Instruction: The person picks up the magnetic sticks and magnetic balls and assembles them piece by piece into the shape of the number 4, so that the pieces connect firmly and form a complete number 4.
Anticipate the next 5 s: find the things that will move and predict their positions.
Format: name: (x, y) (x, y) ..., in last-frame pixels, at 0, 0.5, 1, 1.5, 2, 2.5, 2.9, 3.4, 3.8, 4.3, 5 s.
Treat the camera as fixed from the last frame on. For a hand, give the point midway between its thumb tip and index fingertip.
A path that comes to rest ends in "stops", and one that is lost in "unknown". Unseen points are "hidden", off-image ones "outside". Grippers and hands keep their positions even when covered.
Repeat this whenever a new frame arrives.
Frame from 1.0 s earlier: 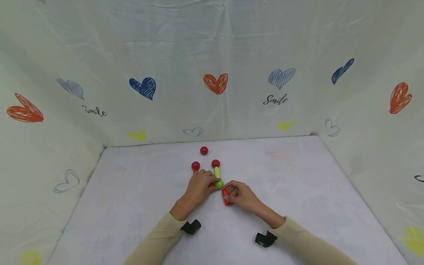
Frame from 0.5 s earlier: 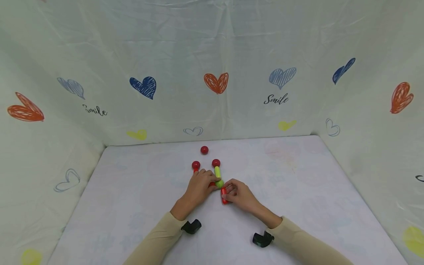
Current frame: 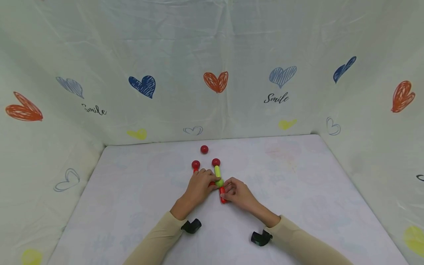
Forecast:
red magnetic ball: (204, 149) (204, 149) (204, 149) (204, 149) (204, 149) (204, 149) (204, 149) (205, 149) (211, 148) (226, 152) (232, 177)
right hand: (221, 193) (221, 193) (223, 189) (224, 168) (216, 150) (207, 146) (201, 149) (201, 151) (206, 149) (223, 152) (228, 178)

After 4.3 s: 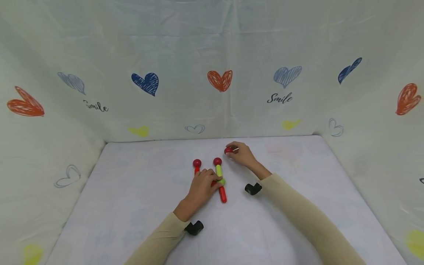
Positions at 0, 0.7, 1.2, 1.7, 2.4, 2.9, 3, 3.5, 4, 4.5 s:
red magnetic ball: (228, 152) (233, 177) (233, 193) (231, 201) (228, 207) (226, 207) stops
right hand: (225, 152) (230, 178) (229, 194) (228, 203) (225, 209) (224, 209) (223, 209) (221, 209) (226, 204) (239, 192)

